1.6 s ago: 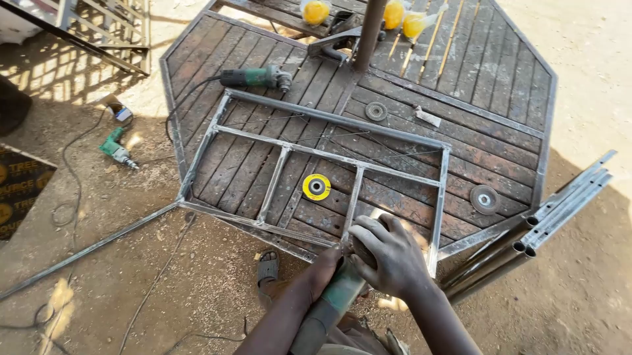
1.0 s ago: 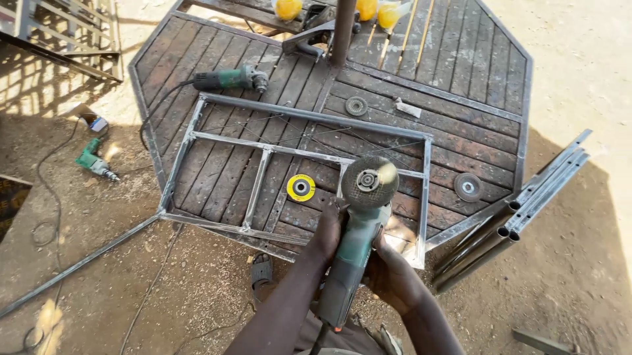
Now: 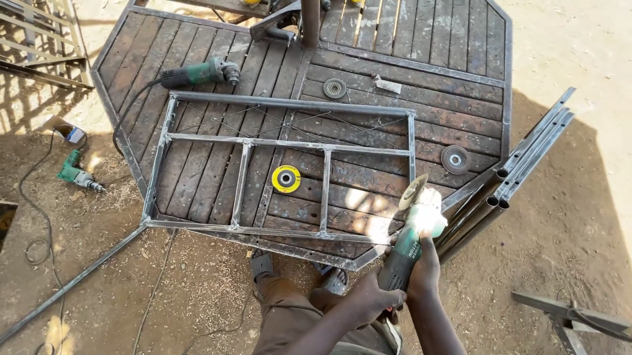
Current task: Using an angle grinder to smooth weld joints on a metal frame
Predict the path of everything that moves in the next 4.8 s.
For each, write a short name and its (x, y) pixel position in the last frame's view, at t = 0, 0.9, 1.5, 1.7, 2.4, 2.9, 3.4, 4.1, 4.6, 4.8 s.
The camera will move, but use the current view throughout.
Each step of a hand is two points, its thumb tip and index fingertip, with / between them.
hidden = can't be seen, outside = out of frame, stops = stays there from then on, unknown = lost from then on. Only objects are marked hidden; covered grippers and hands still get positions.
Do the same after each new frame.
green angle grinder with sanding disc: (410, 245) (352, 254) (323, 254) (320, 252) (326, 251) (321, 258) (317, 258) (314, 253) (317, 255) (317, 257)
left hand: (403, 296)/(397, 278) (355, 310)/(358, 306) (328, 272)/(338, 297) (324, 268)/(335, 296) (238, 230)/(221, 224) (237, 229)/(218, 218) stops
right hand: (424, 235)/(408, 235) (341, 275)/(359, 269) (329, 263)/(322, 277) (321, 266)/(325, 273) (316, 268)/(334, 263) (309, 274)/(329, 274) (305, 272)/(324, 272) (299, 268)/(316, 266) (303, 270)/(320, 268) (304, 274)/(321, 272)

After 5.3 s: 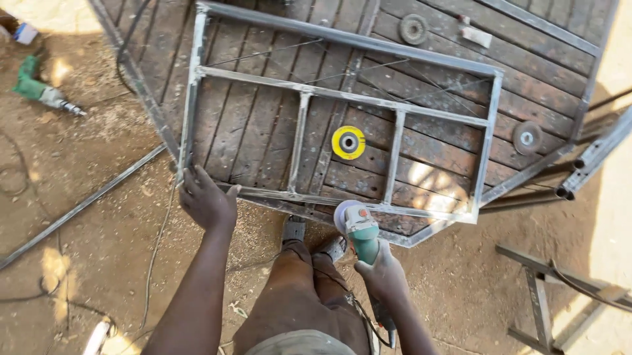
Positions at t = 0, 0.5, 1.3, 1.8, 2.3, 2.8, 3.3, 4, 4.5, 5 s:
green angle grinder with sanding disc: (364, 244) (310, 231) (304, 230) (301, 230) (310, 221) (316, 221) (314, 222) (305, 227) stops
welded rectangular metal frame: (341, 120) (331, 122) (330, 119) (330, 116) stops
left hand: (236, 187)/(195, 168) (223, 184)/(188, 164) (225, 185)/(190, 167) (223, 188)/(192, 166) (228, 186)/(191, 166) (228, 187)/(190, 164) (229, 183)/(189, 164) (232, 183)/(192, 164) stops
right hand: (358, 265)/(374, 254) (307, 256)/(324, 241) (298, 252)/(315, 241) (296, 253)/(314, 243) (302, 243)/(322, 235) (311, 245)/(328, 233) (313, 246)/(326, 235) (301, 252)/(316, 242) stops

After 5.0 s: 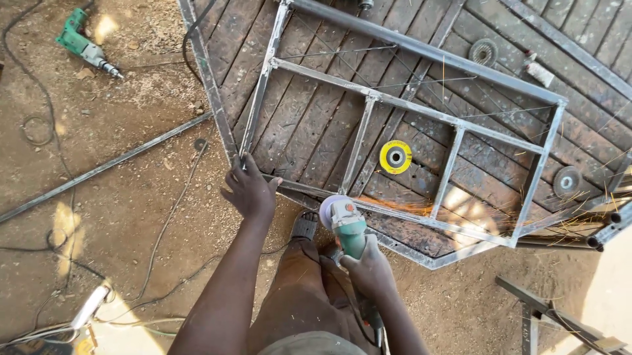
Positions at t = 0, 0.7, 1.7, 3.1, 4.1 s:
green angle grinder with sanding disc: (352, 238) (383, 223) (318, 227) (247, 227) (247, 226)
welded rectangular metal frame: (397, 128) (402, 139) (394, 148) (392, 124) (396, 122)
left hand: (279, 179)/(246, 156) (256, 180)/(251, 164) (215, 175)/(213, 168) (265, 133)/(253, 127) (267, 135)/(250, 130)
right hand: (342, 260)/(358, 252) (364, 242)/(389, 240) (311, 253)/(329, 242) (231, 242)/(255, 241) (231, 240)/(255, 241)

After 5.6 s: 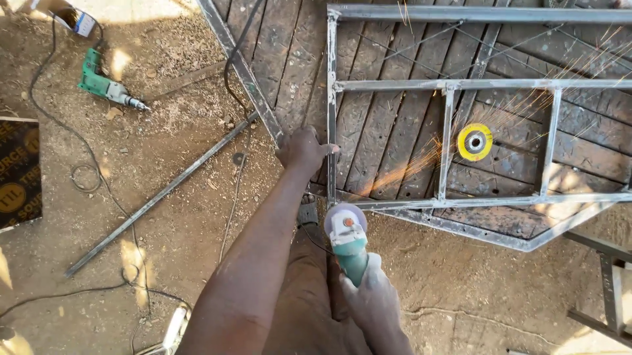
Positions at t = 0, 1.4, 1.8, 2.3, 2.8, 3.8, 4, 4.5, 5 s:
green angle grinder with sanding disc: (352, 256) (352, 252) (354, 254) (352, 252) (420, 253) (492, 108) (486, 109) (480, 107) (480, 113)
welded rectangular metal frame: (489, 108) (486, 104) (485, 105) (486, 104) (490, 105) (513, 83) (510, 79) (508, 74) (505, 74)
left hand: (335, 148)/(318, 148) (335, 147)/(317, 144) (335, 147)/(317, 144) (336, 147)/(316, 144) (337, 146)/(309, 121) (304, 116)/(297, 129) (306, 113)/(296, 127) (311, 116)/(296, 127) (312, 117)/(300, 126)
right hand: (343, 276)/(362, 271) (342, 274)/(365, 268) (344, 275)/(367, 268) (340, 273)/(362, 261) (398, 269)/(418, 266) (470, 126)/(498, 120) (471, 125)/(493, 113) (467, 126)/(489, 116) (465, 134)/(485, 130)

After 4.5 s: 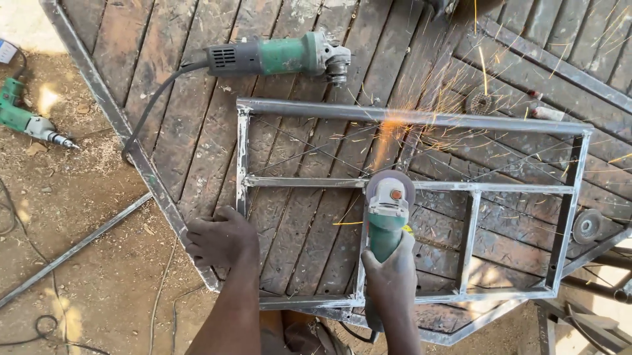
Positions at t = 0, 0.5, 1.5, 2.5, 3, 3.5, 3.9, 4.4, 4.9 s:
green angle grinder with sanding disc: (385, 230) (385, 235) (383, 235) (387, 237) (378, 234) (264, 225) (255, 231) (250, 232) (251, 227)
welded rectangular metal frame: (409, 205) (407, 204) (413, 200) (407, 226) (400, 228) (393, 237) (391, 235) (387, 237) (392, 230)
left hand: (218, 211)/(200, 223) (219, 212)/(204, 222) (219, 210)/(202, 219) (222, 209)/(211, 216) (235, 208)/(229, 211) (241, 236)/(235, 224) (238, 239)/(236, 228) (232, 241)/(232, 229) (239, 237)/(238, 228)
right hand: (369, 253)/(395, 237) (368, 259)/(390, 253) (364, 246)/(394, 234) (365, 249)/(397, 239) (357, 250)/(390, 242) (254, 255)/(285, 223) (246, 262)/(275, 233) (245, 262)/(269, 236) (245, 256)/(271, 233)

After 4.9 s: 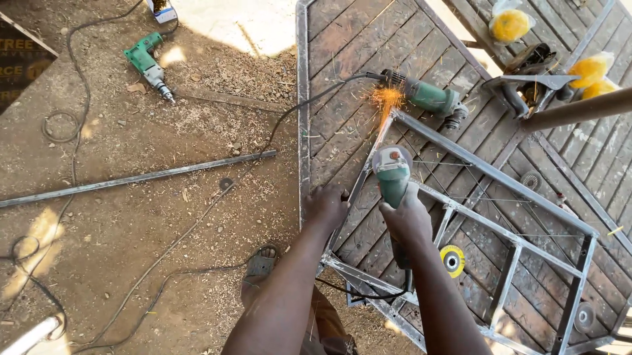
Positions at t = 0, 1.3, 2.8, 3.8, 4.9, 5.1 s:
green angle grinder with sanding disc: (393, 185) (408, 192) (541, 299) (531, 288) (581, 322) (573, 325)
welded rectangular metal frame: (474, 237) (470, 235) (470, 238) (433, 230) (453, 234) (456, 234)
left hand: (343, 204)/(344, 198) (348, 204)/(345, 197) (483, 230)/(475, 222) (470, 229)/(460, 212) (482, 229)/(472, 216) (481, 230)/(473, 222)
right hand: (380, 205)/(401, 197) (397, 211)/(416, 203) (533, 311)/(543, 304) (517, 301)/(534, 297) (560, 316)/(576, 328) (553, 321)/(571, 332)

